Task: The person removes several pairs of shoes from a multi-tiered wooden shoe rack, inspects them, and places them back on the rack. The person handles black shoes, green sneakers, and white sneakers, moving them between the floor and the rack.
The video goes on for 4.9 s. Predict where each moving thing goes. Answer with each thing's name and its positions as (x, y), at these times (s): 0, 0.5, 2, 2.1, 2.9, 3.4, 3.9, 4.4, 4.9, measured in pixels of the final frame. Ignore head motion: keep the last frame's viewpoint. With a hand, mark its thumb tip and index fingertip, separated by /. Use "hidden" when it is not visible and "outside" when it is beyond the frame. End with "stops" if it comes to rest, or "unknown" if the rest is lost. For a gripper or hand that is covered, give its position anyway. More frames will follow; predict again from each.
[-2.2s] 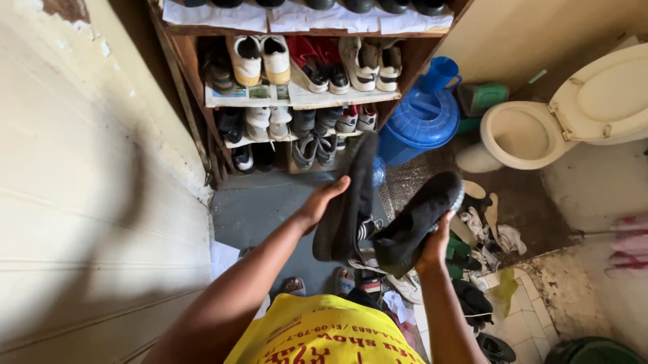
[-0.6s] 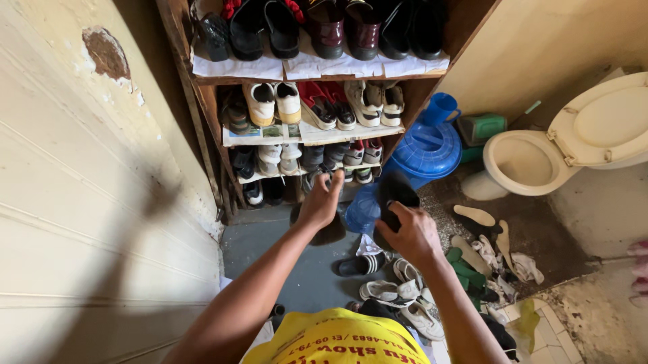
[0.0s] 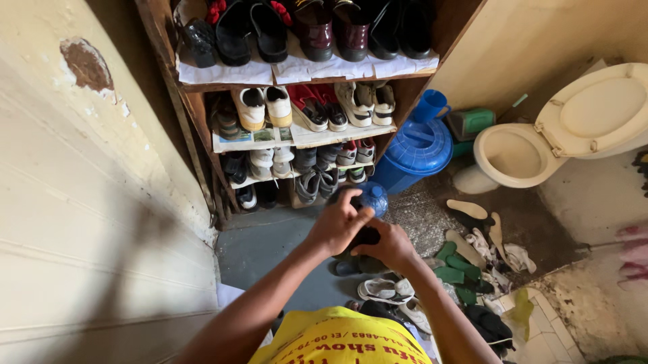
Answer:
black slip-on shoe: (342, 210) (347, 205) (382, 193) (377, 208) (350, 224) (340, 182) (319, 120) (319, 126) (320, 114)
black slip-on shoe: (364, 236) (379, 212) (418, 203) (412, 212) (409, 235) (387, 172) (346, 118) (339, 126) (340, 118)
left hand: (368, 210)/(353, 193) (337, 179)/(365, 192) (392, 255)/(392, 231) (396, 265)/(394, 239) (362, 271)/(364, 251) (342, 219)/(344, 199) (318, 138)/(323, 123) (315, 133)/(320, 120) (320, 133)/(317, 117)
right hand: (354, 252)/(364, 227) (360, 255)/(367, 236) (402, 220)/(395, 201) (403, 225)/(399, 201) (423, 270)/(413, 247) (401, 209)/(397, 191) (350, 138)/(345, 123) (338, 120)/(334, 117) (366, 146)/(369, 140)

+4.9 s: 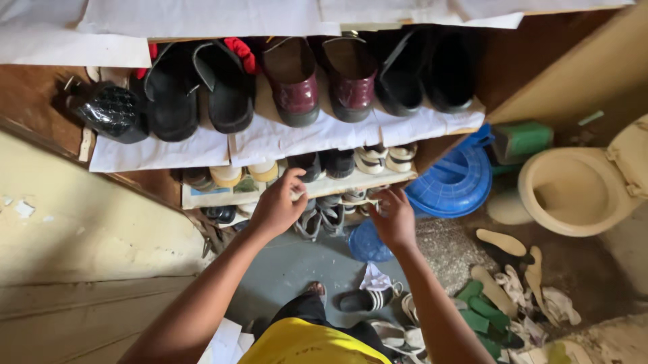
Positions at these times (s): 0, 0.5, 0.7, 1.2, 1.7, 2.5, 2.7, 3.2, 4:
left hand: (305, 195)/(300, 173) (399, 219)/(394, 214) (468, 240)/(462, 237) (583, 268)/(573, 265) (600, 301)/(594, 299) outside outside outside outside
right hand: (368, 208)/(373, 198) (487, 287)/(487, 284) (580, 333)/(579, 331) outside outside outside outside outside outside

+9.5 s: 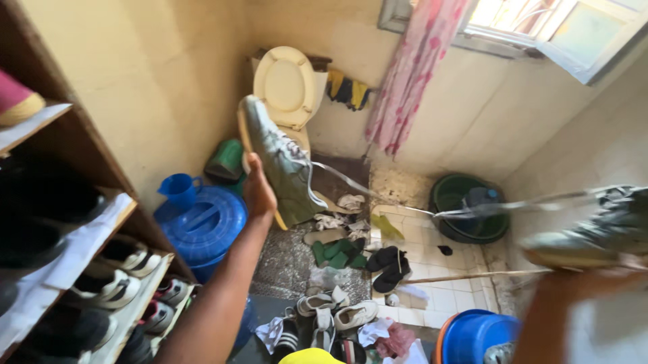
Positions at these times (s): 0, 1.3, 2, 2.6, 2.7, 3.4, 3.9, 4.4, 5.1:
green lace-up sneaker: (276, 164) (338, 197) (310, 208) (312, 196) (307, 198) (317, 240) (295, 265) (273, 270) (289, 264)
green lace-up sneaker: (592, 233) (464, 198) (436, 200) (424, 178) (432, 174) (361, 248) (337, 282) (320, 278) (330, 269)
left hand: (259, 157)/(277, 162) (333, 180)/(321, 192) (293, 199)/(299, 205) (268, 194)/(307, 177) (260, 194)/(305, 177) (266, 212)/(314, 203) (252, 224)/(298, 225) (225, 230)/(270, 229) (245, 228)/(283, 223)
right hand: outside/(632, 214) (477, 204)/(476, 183) (457, 210)/(437, 194) (433, 191)/(447, 166) (420, 200)/(465, 171) (356, 271)/(379, 240) (337, 256)/(320, 249) (342, 238)/(340, 232) (330, 244)/(308, 235)

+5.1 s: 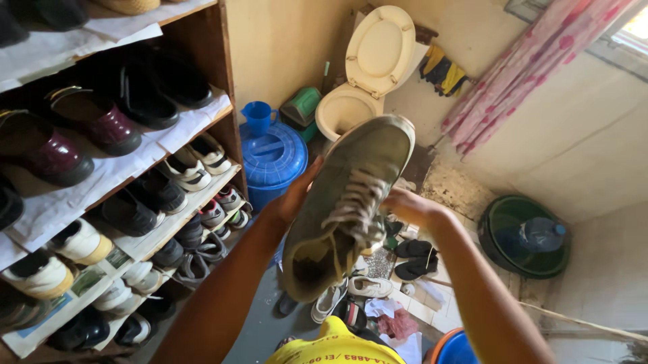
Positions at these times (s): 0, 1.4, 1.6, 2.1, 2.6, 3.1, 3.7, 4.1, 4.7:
green lace-up sneaker: (344, 205) (337, 157) (349, 170) (344, 161) (336, 166) (366, 182) (306, 218) (311, 235) (339, 246)
green lace-up sneaker: (375, 227) hidden hidden hidden hidden (395, 193) (384, 200) (368, 243) (374, 241)
left hand: (318, 159)/(351, 168) (297, 141)/(340, 136) (309, 151)/(351, 149) (308, 147)/(343, 143) (300, 156)/(333, 147) (332, 164)/(364, 160) (268, 213)/(303, 200) (280, 227)/(311, 215) (348, 257)/(338, 243)
right hand: (383, 205)/(364, 191) (417, 112)/(417, 101) (441, 87)/(439, 69) (362, 201)/(358, 200) (381, 196)/(373, 192) (398, 201)/(387, 173) (387, 249)/(359, 201) (389, 283)/(347, 244) (394, 283)/(358, 255)

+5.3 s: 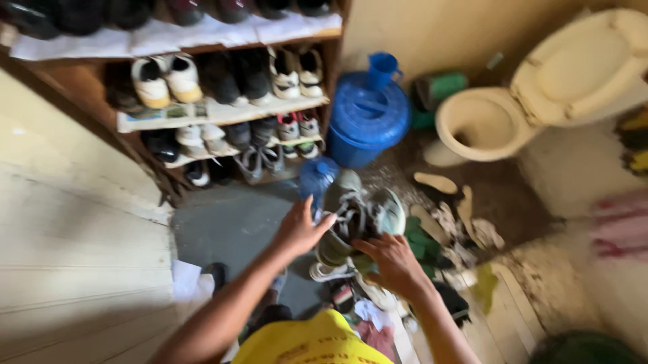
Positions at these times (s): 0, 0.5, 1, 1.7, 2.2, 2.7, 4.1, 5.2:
green lace-up sneaker: (340, 217) (324, 213) (337, 208) (311, 173) (291, 144) (288, 132) (285, 125) (285, 125)
green lace-up sneaker: (383, 227) (368, 219) (377, 215) (361, 186) (321, 137) (308, 129) (304, 121) (304, 121)
left hand: (335, 213)/(317, 198) (339, 228)/(344, 226) (348, 236)/(339, 228) (303, 220)/(310, 202) (294, 176)/(299, 167) (291, 128)/(293, 123) (331, 182)/(330, 176) (427, 131)/(445, 145)
right hand: (368, 281)/(353, 239) (360, 280)/(341, 245) (366, 276)/(349, 240) (366, 233)/(369, 207) (333, 177)/(332, 164) (318, 131)/(316, 122) (387, 202)/(385, 198) (611, 348)/(593, 326)

